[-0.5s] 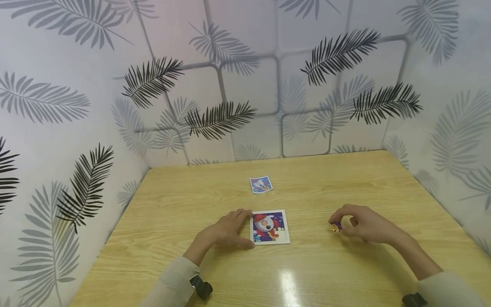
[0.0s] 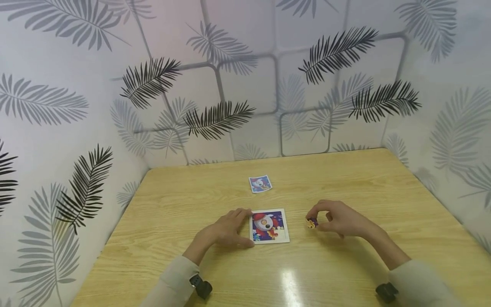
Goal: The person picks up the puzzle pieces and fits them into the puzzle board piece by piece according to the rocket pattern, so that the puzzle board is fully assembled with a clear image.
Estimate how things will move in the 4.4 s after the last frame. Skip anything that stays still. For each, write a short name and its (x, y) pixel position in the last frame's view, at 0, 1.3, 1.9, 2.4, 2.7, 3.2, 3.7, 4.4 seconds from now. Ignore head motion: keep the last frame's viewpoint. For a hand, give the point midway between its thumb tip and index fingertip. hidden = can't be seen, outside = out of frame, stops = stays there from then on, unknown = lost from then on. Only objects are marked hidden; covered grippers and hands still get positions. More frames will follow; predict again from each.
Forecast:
small purple and yellow puzzle piece: (311, 223) (279, 234) stops
right hand: (308, 218) (279, 229) stops

